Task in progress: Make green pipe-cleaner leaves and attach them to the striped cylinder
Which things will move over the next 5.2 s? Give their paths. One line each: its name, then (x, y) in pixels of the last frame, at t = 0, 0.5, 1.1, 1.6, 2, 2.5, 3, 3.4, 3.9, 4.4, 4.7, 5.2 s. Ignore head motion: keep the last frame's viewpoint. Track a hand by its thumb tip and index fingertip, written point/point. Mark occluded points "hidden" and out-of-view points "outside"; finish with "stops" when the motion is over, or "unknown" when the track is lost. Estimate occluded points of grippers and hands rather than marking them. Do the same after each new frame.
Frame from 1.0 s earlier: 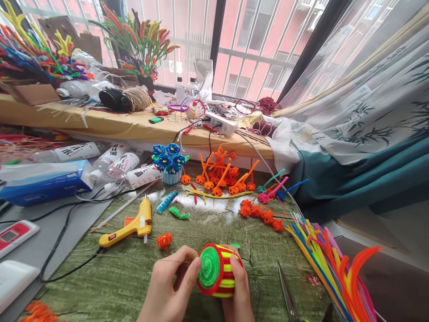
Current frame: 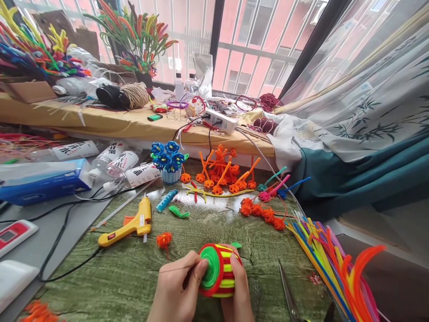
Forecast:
red and yellow striped cylinder with green top: (218, 270) (217, 269) (211, 273) (210, 273) (209, 271) (212, 271) (212, 270) (215, 268) (214, 272) (216, 273) (212, 274) (219, 269)
thin brown wire stick: (176, 268) (166, 269) (158, 273) (160, 281) (151, 276) (152, 276) (155, 278) (165, 278) (156, 268) (155, 277) (161, 283) (165, 275)
left hand: (203, 263)/(198, 287) (190, 259)/(183, 288) (189, 259)/(182, 288) (188, 260)/(186, 286) (188, 258)/(185, 283) (189, 259)/(187, 285) (191, 259)/(190, 285) (193, 260)/(189, 290) (187, 256)/(177, 288) (191, 261)/(184, 292) (192, 261)/(188, 289) (201, 262)/(196, 281)

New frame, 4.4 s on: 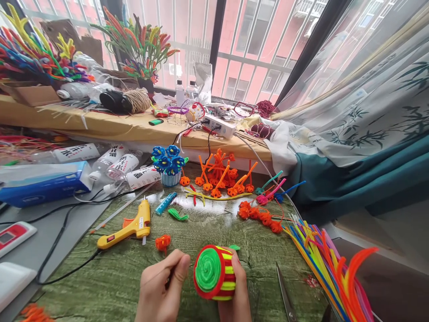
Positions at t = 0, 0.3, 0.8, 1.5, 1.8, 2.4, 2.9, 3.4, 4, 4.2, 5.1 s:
thin brown wire stick: (156, 276) (162, 281) (166, 274) (171, 267) (167, 272) (167, 286) (175, 277) (174, 271) (171, 273) (162, 295) (168, 300)
left hand: (191, 261)/(184, 290) (192, 261)/(188, 287) (201, 261)/(195, 280) (199, 267)/(198, 280) (199, 266)/(199, 279) (205, 269)/(206, 281) (210, 268)/(206, 290) (207, 267)/(202, 288) (204, 265)/(199, 288) (204, 265)/(198, 289) (204, 264)/(191, 291)

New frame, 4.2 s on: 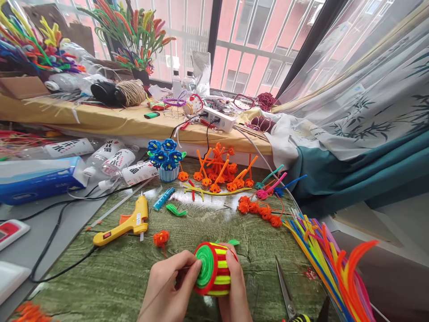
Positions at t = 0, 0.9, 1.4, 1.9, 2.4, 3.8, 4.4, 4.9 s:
thin brown wire stick: (158, 293) (165, 298) (162, 280) (163, 285) (164, 290) hidden (167, 315) (168, 314)
left hand: (203, 263)/(196, 286) (202, 262)/(189, 288) (204, 264)/(197, 288) (196, 260)/(182, 287) (196, 259)/(186, 285) (192, 263)/(190, 287) (194, 266)/(190, 291) (199, 266)/(190, 291)

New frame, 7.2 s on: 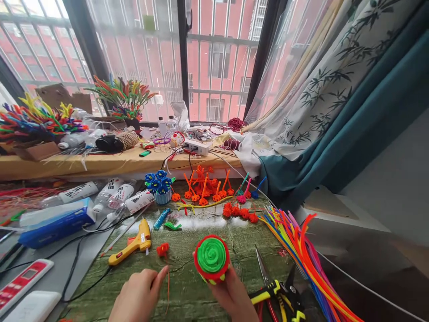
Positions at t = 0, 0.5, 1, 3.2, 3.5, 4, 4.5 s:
red and yellow striped cylinder with green top: (212, 259) (214, 255) (198, 263) (191, 264) (189, 262) (186, 266) (189, 267)
green pipe-cleaner leaf: (218, 240) (218, 240) (218, 240) hidden (182, 262) (183, 265) (185, 260)
right hand: (232, 268)/(213, 249) (234, 261)/(210, 249) (190, 288)/(197, 242) (191, 283)/(196, 244) (182, 279)/(187, 246) (187, 283)/(186, 246) (185, 280)/(185, 249)

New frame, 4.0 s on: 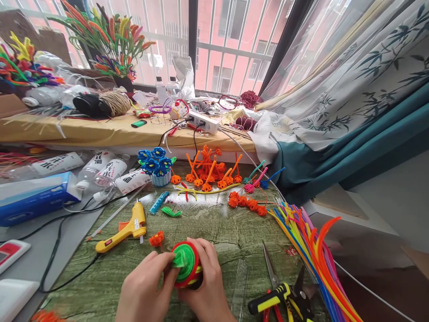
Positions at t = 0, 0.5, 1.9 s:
red and yellow striped cylinder with green top: (186, 264) (190, 265) (197, 255)
green pipe-cleaner leaf: (182, 259) (186, 255) (166, 245)
left hand: (176, 263)/(177, 266) (182, 265)/(181, 254) (175, 256)/(168, 275)
right hand: (187, 281)/(187, 242) (185, 278)/(186, 246) (191, 268)/(206, 234)

